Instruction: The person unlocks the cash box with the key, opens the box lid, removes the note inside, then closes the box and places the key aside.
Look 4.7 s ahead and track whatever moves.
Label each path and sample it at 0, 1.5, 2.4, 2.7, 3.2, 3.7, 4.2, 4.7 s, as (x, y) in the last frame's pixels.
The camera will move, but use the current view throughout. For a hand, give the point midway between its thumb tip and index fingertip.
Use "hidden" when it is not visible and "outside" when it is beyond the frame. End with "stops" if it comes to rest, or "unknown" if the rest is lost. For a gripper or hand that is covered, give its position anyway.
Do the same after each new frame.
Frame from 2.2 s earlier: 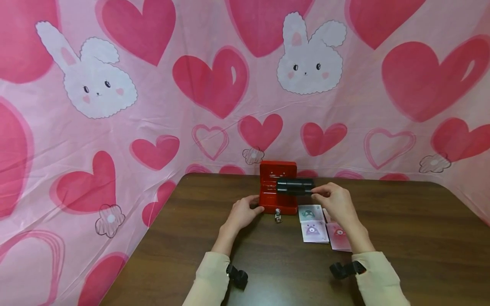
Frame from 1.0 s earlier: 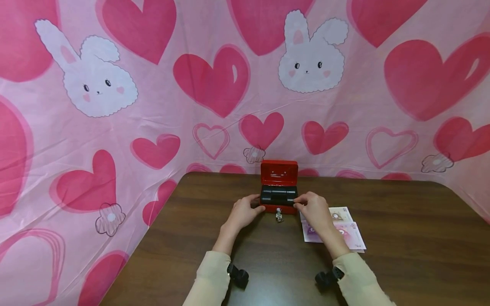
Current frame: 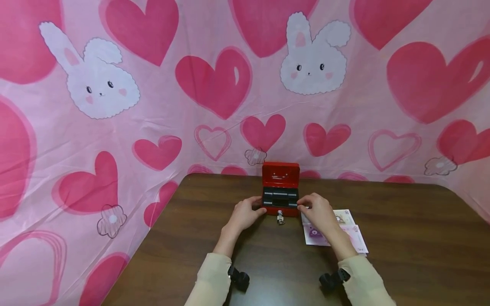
left hand: (265, 205) (260, 198) (265, 171) (266, 171) (261, 176) (263, 189) (266, 196) (267, 199)
right hand: (300, 208) (313, 199) (301, 174) (299, 175) (302, 183) (299, 191) (297, 199) (298, 202)

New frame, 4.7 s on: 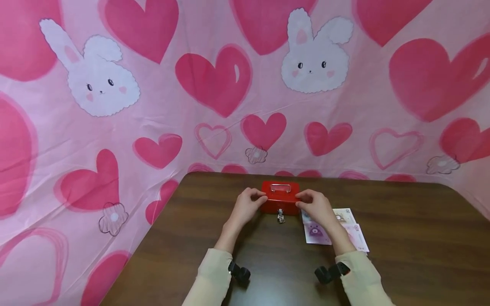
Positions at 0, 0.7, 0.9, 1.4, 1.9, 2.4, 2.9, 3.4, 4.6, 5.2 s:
right hand: (298, 201) (298, 202) (289, 212) (282, 221) stops

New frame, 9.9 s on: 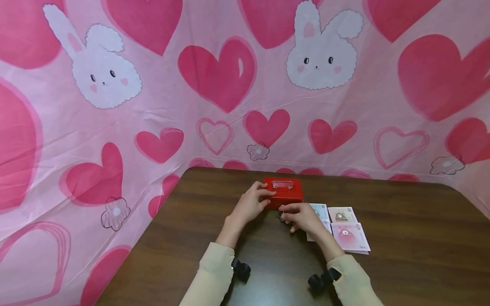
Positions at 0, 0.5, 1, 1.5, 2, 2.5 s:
small silver keys on a ring: (283, 217) (282, 221) (281, 230) (277, 239) (275, 244) (276, 243)
right hand: (281, 214) (280, 220) (278, 231) (275, 239) (275, 245) (280, 234)

